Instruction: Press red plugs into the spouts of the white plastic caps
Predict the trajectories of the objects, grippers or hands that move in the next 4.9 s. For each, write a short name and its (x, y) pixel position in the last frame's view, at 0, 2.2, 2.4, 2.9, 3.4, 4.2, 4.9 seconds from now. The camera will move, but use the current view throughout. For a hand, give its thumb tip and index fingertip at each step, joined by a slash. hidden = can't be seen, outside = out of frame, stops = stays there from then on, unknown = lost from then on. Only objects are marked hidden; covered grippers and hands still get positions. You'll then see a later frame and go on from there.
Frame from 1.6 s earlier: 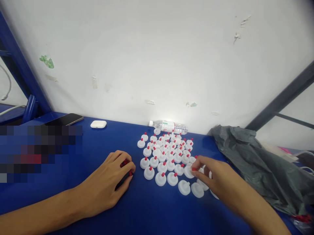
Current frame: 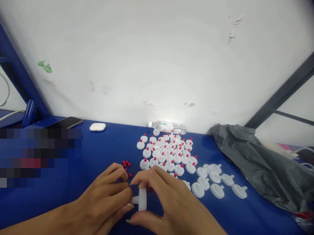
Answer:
white plastic spout cap: (142, 199) (208, 158) (198, 171) (188, 178) stops
white plastic spout cap: (190, 168) (190, 168) (190, 168) (190, 168) (194, 160) (189, 160) (183, 159)
left hand: (124, 200)/(128, 214) (134, 178)/(137, 182) (135, 175)/(135, 180) (133, 174)/(134, 177) (132, 175)/(136, 175) (125, 186)/(135, 194) (108, 183)/(121, 172)
right hand: (132, 220)/(132, 189) (203, 154)/(205, 152) (194, 166)/(195, 172) (193, 164)/(191, 167) (198, 158)/(193, 159) (135, 187)/(125, 172) (182, 165)/(174, 157)

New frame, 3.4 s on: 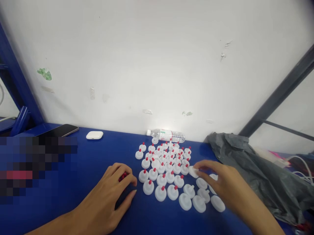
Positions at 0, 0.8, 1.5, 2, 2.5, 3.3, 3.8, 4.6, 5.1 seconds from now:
white plastic spout cap: (194, 172) (190, 172) (185, 172) (200, 171) (197, 181) (192, 182) stops
white plastic spout cap: (193, 171) (193, 171) (193, 171) (193, 171) (193, 171) (193, 171) (165, 184) (169, 183) (202, 168)
left hand: (132, 189)/(136, 190) (125, 204)/(135, 212) (106, 200)/(120, 187) (130, 190)/(135, 198) (130, 190)/(132, 194) (131, 192)/(134, 194) (132, 195)/(139, 186) (119, 179)/(119, 195) (135, 198)/(139, 203)
right hand: (198, 170)/(194, 170) (136, 204)/(125, 187) (184, 178)/(175, 169) (199, 171)/(193, 168) (196, 179)/(193, 178) (195, 175)/(189, 168) (167, 193)/(160, 179) (174, 187)/(163, 172) (202, 166)/(200, 165)

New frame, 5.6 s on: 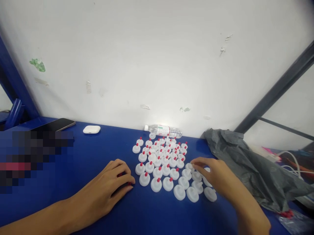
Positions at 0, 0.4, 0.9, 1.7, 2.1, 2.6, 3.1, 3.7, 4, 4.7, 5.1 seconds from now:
white plastic spout cap: (168, 184) (168, 184) (169, 176) (141, 209) (181, 178) (167, 189) stops
white plastic spout cap: (174, 174) (174, 174) (174, 174) (174, 174) (174, 174) (175, 172) (175, 170) (142, 204) (141, 207) (176, 174) (174, 177)
left hand: (131, 185)/(136, 188) (129, 184)/(135, 187) (130, 185)/(138, 181) (123, 209)/(135, 212) (127, 184)/(130, 191) (131, 190)/(134, 190) (131, 192)/(137, 187) (127, 197)/(136, 200) (119, 206)/(125, 221) (133, 196)/(135, 199) (132, 196)/(135, 198)
right hand: (194, 165)/(190, 166) (185, 167)/(181, 165) (174, 178)/(172, 179) outside/(130, 194) (177, 180)/(177, 179) (172, 180)/(169, 177) (179, 170)/(177, 171) (127, 227)/(130, 187) (133, 231)/(130, 187) (179, 173)/(174, 175) (181, 164)/(177, 160)

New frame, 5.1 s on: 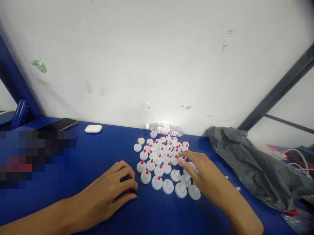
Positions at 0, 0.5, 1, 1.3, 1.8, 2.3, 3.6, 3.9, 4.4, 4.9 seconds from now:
white plastic spout cap: (182, 161) (183, 157) (140, 197) (183, 160) (183, 163) stops
white plastic spout cap: (183, 155) (183, 155) (183, 155) (183, 155) (183, 155) (183, 155) (193, 154) (192, 154) (188, 157) (189, 158)
left hand: (133, 194)/(136, 195) (131, 187)/(139, 183) (127, 191)/(131, 201) (121, 183)/(122, 197) (133, 192)/(136, 195) (133, 189)/(136, 191) (120, 179)/(119, 194) (128, 184)/(140, 188) (132, 192)/(142, 193) (126, 173)/(131, 173)
right hand: (182, 162)/(178, 158) (180, 159)/(180, 155) (141, 211)/(134, 196) (181, 163)/(176, 164) (189, 164)/(180, 160) (182, 159)/(180, 152) (190, 156)/(187, 152) (193, 158)/(189, 150) (192, 157)/(186, 151) (186, 143)/(185, 142)

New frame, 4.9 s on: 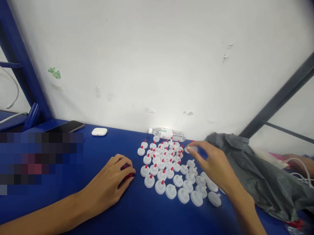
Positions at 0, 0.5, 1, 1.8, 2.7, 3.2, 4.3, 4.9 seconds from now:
white plastic spout cap: (190, 149) (143, 179) (176, 148) (187, 157) (187, 157) (187, 157) (187, 157) hidden
white plastic spout cap: (188, 150) (188, 150) (188, 150) (188, 150) (188, 150) (163, 164) (195, 148) hidden
left hand: (132, 176)/(136, 177) (132, 176)/(133, 180) (123, 168)/(117, 187) (134, 185)/(137, 190) (135, 184)/(140, 184) (133, 176)/(140, 165) (137, 190)/(141, 194) (137, 193)/(141, 196)
right hand: (190, 149)/(189, 148) (136, 190)/(136, 180) (175, 150)/(170, 153) (191, 147)/(188, 148) (190, 148)/(187, 153) (162, 165)/(157, 160) (193, 148)/(192, 148) (185, 159)/(186, 162)

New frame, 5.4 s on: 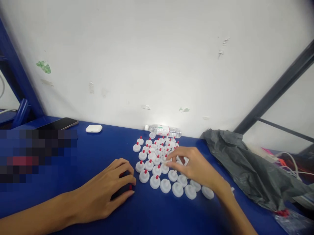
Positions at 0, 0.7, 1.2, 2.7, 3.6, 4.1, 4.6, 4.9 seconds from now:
white plastic spout cap: (155, 182) (148, 186) (141, 202) (153, 185) stops
white plastic spout cap: (157, 170) hidden hidden (155, 166) (165, 161) (159, 172) (156, 174) (156, 174)
white plastic spout cap: (165, 168) hidden hidden hidden hidden hidden (164, 169) (161, 158)
left hand: (131, 189)/(136, 190) (131, 186)/(138, 178) (127, 203)/(127, 216) (127, 181)/(131, 181) (122, 178)/(122, 191) (130, 184)/(138, 187) (129, 183)/(134, 186) (128, 181)/(133, 185)
right hand: (166, 163)/(167, 163) (140, 196)/(143, 181) (131, 226)/(139, 197) (157, 168)/(157, 168) (160, 164)/(162, 161) (158, 170)/(158, 171) (166, 165)/(167, 166) (166, 159)/(167, 161)

